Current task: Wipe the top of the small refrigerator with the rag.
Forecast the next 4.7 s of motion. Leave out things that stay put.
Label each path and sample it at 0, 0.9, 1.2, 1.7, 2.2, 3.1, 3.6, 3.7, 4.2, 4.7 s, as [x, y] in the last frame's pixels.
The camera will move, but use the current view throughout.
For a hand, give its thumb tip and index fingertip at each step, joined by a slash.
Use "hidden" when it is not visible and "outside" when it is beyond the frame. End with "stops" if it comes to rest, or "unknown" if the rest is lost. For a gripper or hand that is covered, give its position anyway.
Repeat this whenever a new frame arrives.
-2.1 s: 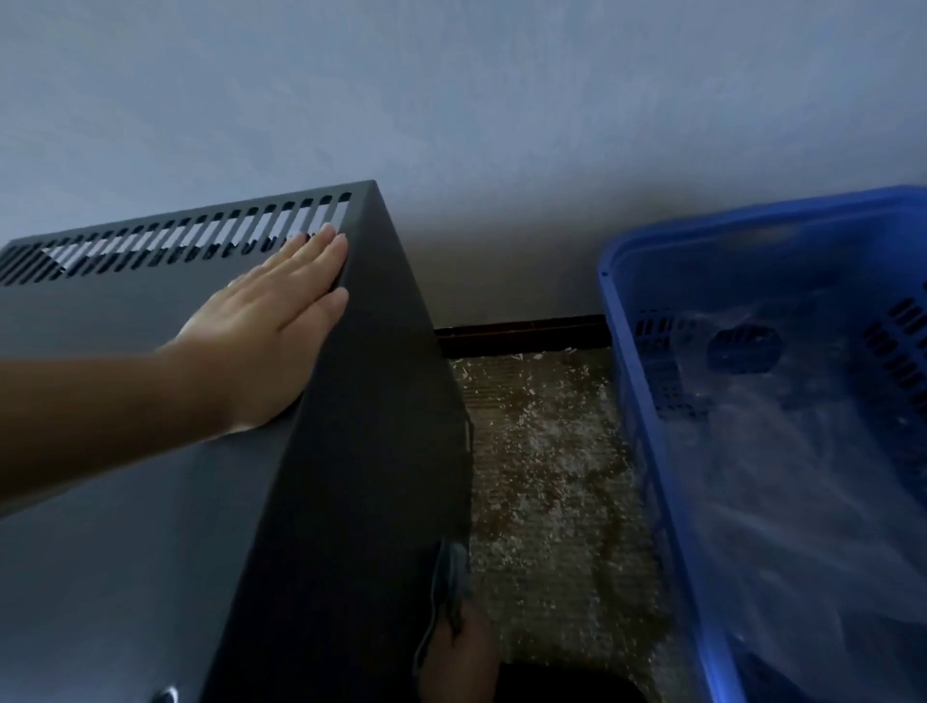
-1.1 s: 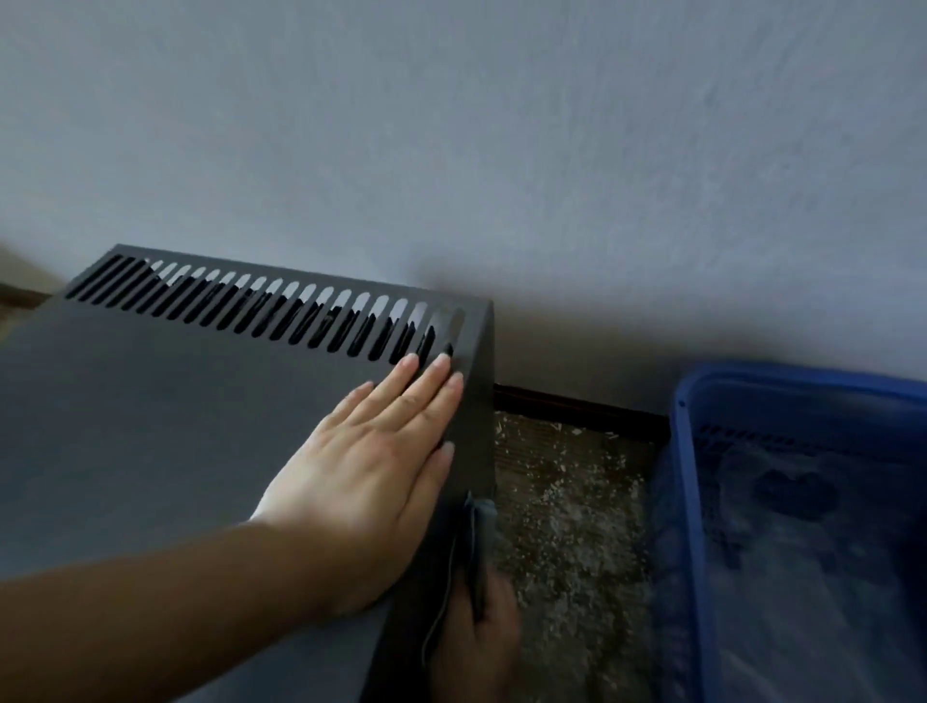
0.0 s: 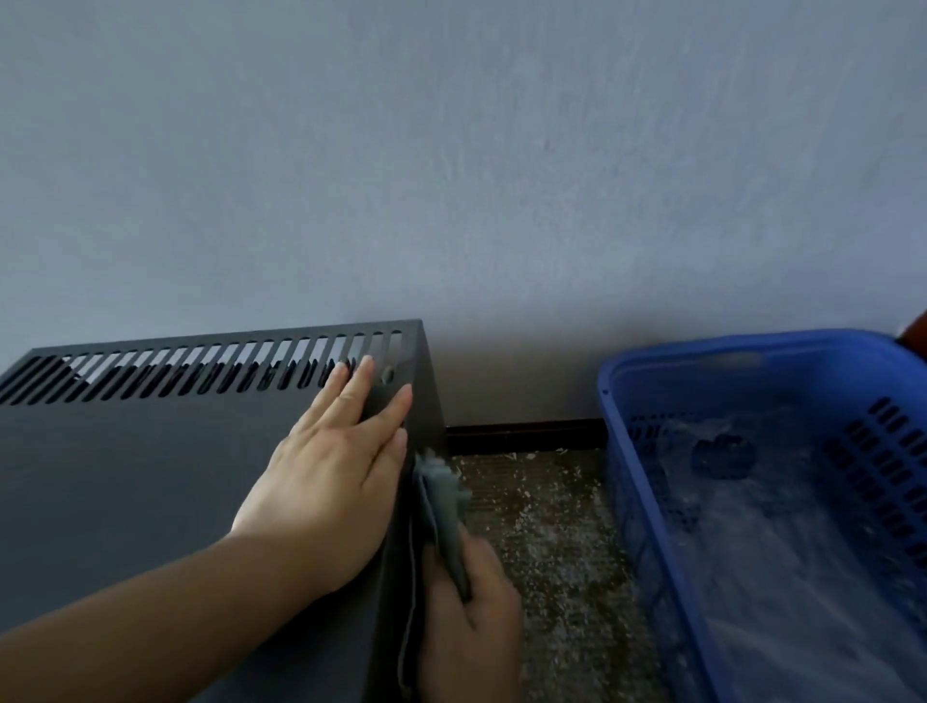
blue rag with pink stains: [440, 507] [465, 492] [466, 551] [437, 408] [427, 352] [68, 583] [52, 701] outside outside outside
left hand: [403, 408]/[418, 359] [405, 411]/[418, 351] [405, 411]/[418, 351] [400, 404]/[386, 332] [367, 409]/[362, 323] outside outside outside outside outside
right hand: [415, 543]/[412, 500] [456, 508]/[448, 509] [461, 567]/[452, 554] [425, 445]/[404, 433] [429, 385]/[406, 374] [67, 623]/[55, 519] unknown

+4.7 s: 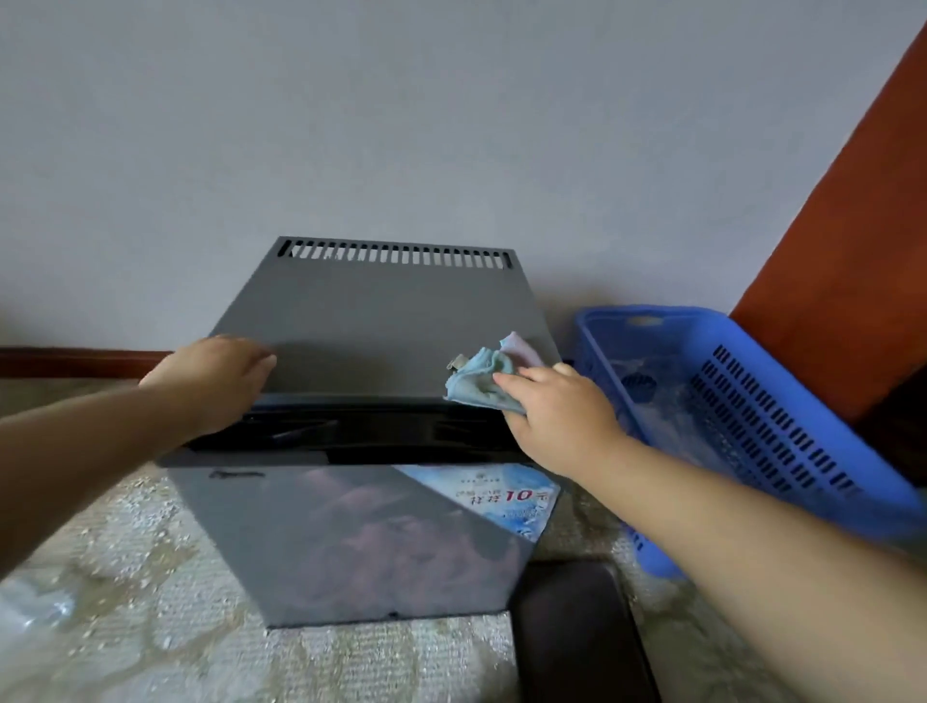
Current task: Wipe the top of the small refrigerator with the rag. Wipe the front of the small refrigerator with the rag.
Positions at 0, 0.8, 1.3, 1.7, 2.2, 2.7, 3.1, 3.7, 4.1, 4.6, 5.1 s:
blue rag with pink stains: [492, 375] [507, 398] [210, 437] [203, 457] [222, 489] [264, 480] [274, 524] [304, 590] [316, 617] [288, 596] [215, 473]
left hand: [270, 354]/[267, 367] [259, 485]/[259, 412] [105, 529]/[147, 422] [158, 480]/[219, 409] [181, 493]/[192, 454] [254, 526]/[247, 478] [266, 559]/[256, 518] [316, 670]/[279, 577] [356, 681]/[304, 613] [322, 648]/[263, 594] [237, 512]/[191, 452]
right hand: [510, 404]/[497, 369] [518, 437]/[527, 429] [217, 480]/[226, 430] [206, 468]/[203, 416] [248, 496]/[220, 428] [287, 511]/[260, 481] [295, 544]/[271, 515] [331, 601]/[313, 572] [350, 644]/[337, 617] [323, 620]/[312, 582] [252, 495]/[231, 458]

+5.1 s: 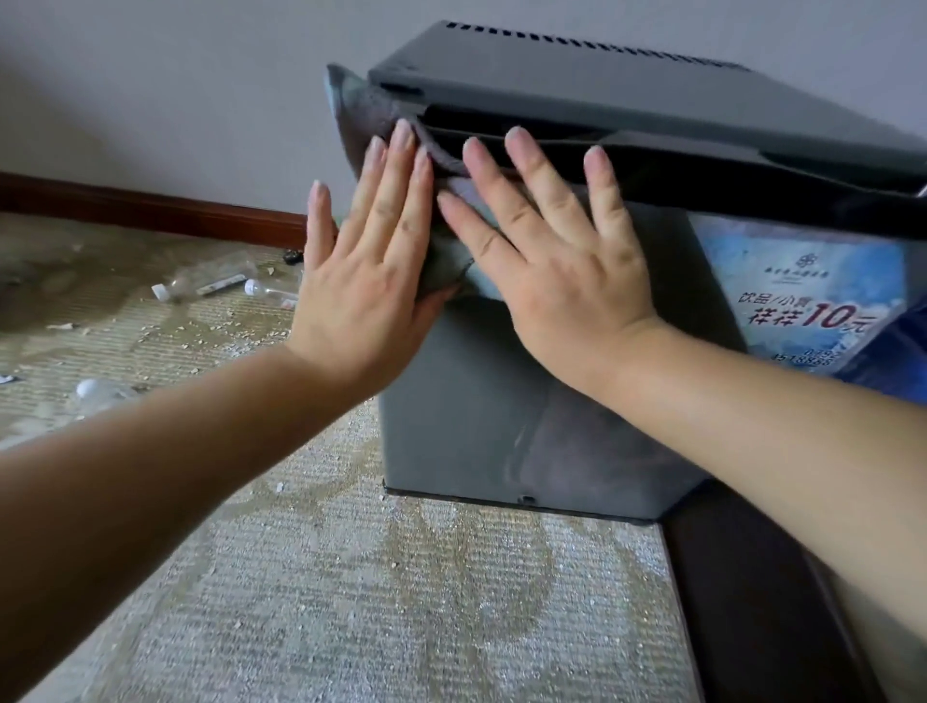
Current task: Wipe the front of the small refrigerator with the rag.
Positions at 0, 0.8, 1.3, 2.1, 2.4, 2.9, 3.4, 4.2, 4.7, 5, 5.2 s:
blue rag with pink stains: [432, 196] [428, 441] [435, 498] [585, 235] [615, 254] [572, 430] [530, 510] [637, 346] [721, 308] [680, 420] [653, 466]
left hand: [436, 281]/[407, 154] [408, 471]/[414, 413] [431, 523]/[415, 471] [548, 290]/[553, 195] [548, 275]/[574, 227] [543, 427]/[550, 419] [502, 534]/[519, 524] [602, 334]/[614, 319] [674, 299]/[689, 283] [645, 414]/[647, 405] [628, 462]/[618, 470]
right hand: [494, 221]/[454, 179] [468, 468]/[432, 432] [480, 517]/[447, 486] [683, 212]/[643, 172] [710, 243]/[676, 216] [615, 421]/[599, 410] [576, 514]/[564, 515] [720, 331]/[689, 334] [836, 303]/[786, 295] [736, 412]/[717, 416] [691, 456]/[687, 474]

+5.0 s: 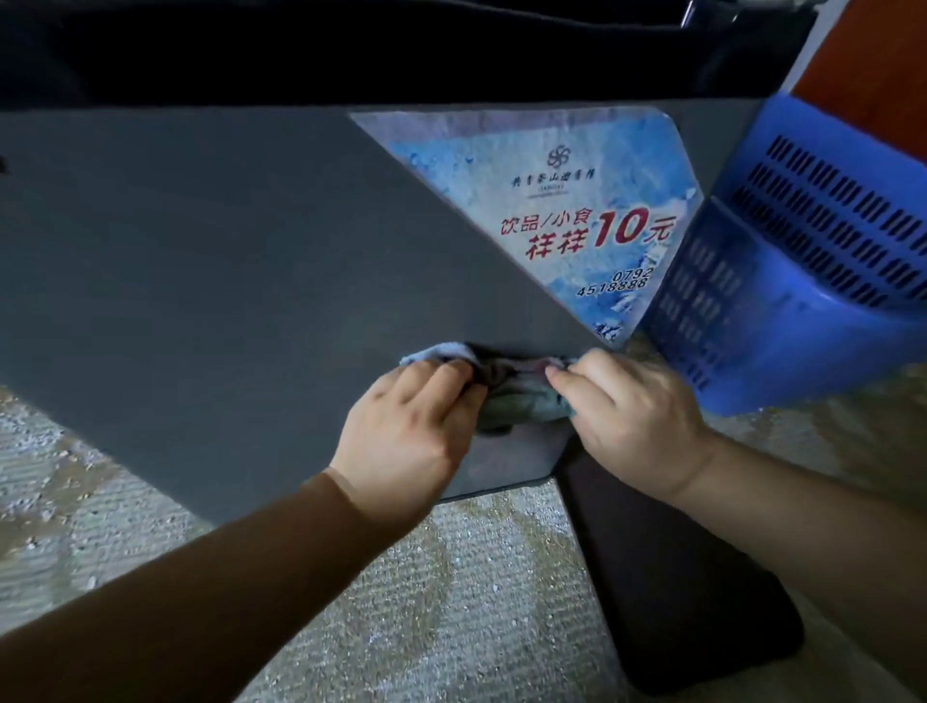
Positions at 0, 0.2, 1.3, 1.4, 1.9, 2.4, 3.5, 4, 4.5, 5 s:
blue rag with pink stains: [507, 388] [507, 439] [546, 440] [557, 395] [667, 38] [567, 386] [470, 458] [378, 53] [368, 426] [389, 516]
left hand: [459, 396]/[468, 379] [473, 446]/[472, 453] [466, 523]/[486, 489] [496, 444]/[503, 426] [565, 37]/[581, 7] [534, 389]/[535, 379] [420, 476]/[434, 463] [199, 49]/outside [308, 435]/[324, 419] [340, 587]/[345, 553]
right hand: [564, 363]/[554, 369] [546, 415]/[549, 434] [588, 420]/[574, 418] [627, 357]/[596, 361] [822, 78]/outside [639, 370]/[606, 366] [531, 448]/[510, 438] [573, 13]/outside [427, 399]/[425, 405] [427, 496]/[433, 513]

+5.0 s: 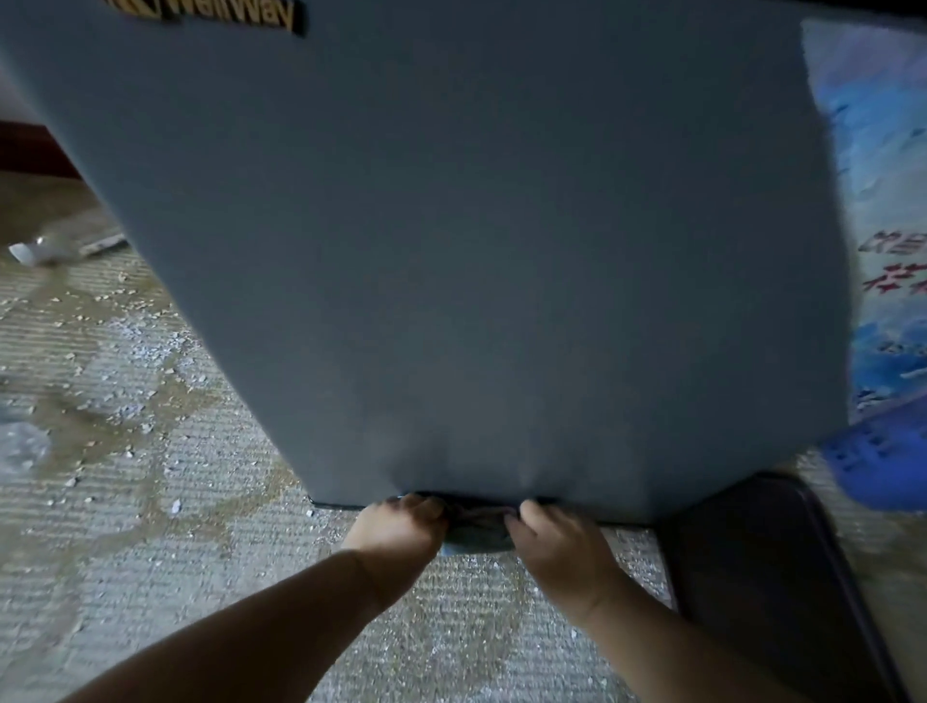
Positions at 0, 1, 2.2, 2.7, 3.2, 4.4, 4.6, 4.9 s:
blue rag with pink stains: [477, 525] [239, 11] [368, 521] [338, 673] hidden [333, 442] [329, 455] [284, 392]
left hand: [410, 584]/[423, 550] outside [314, 510]/[330, 504] [259, 672]/[285, 636] unknown
right hand: [525, 516]/[526, 535] [560, 33]/outside [414, 535]/[423, 542] [419, 676]/[409, 665] unknown

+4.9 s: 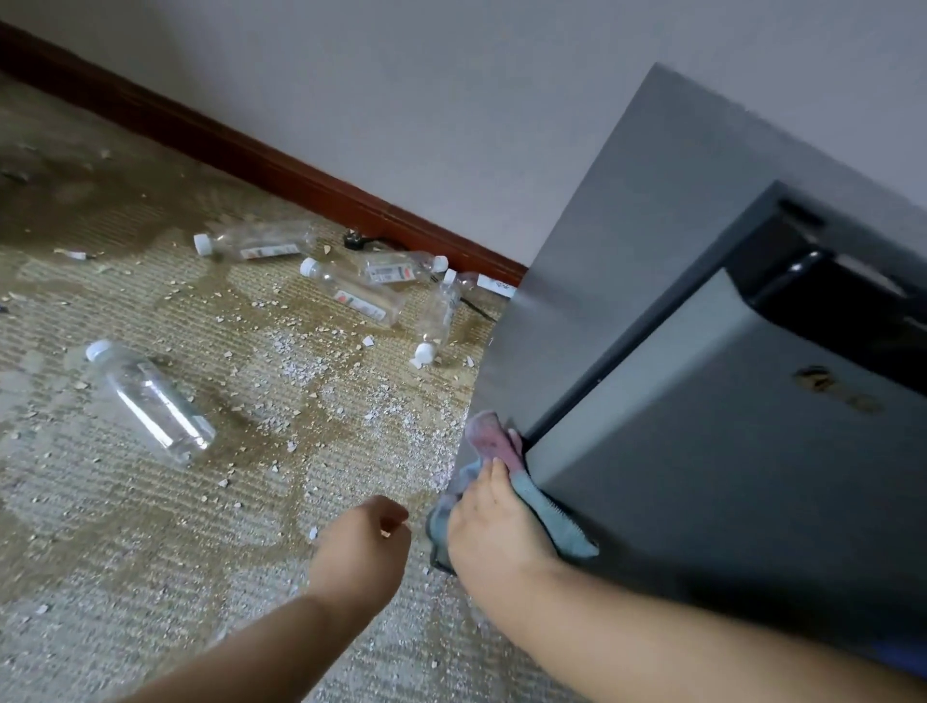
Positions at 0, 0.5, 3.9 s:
blue rag with pink stains: [500, 478] [713, 293] [606, 571]
left hand: [399, 520]/[407, 506] [590, 321]/[641, 252] [611, 650]/[595, 623]
right hand: [462, 535]/[448, 482] [677, 365]/[626, 329] [647, 571]/[621, 554]

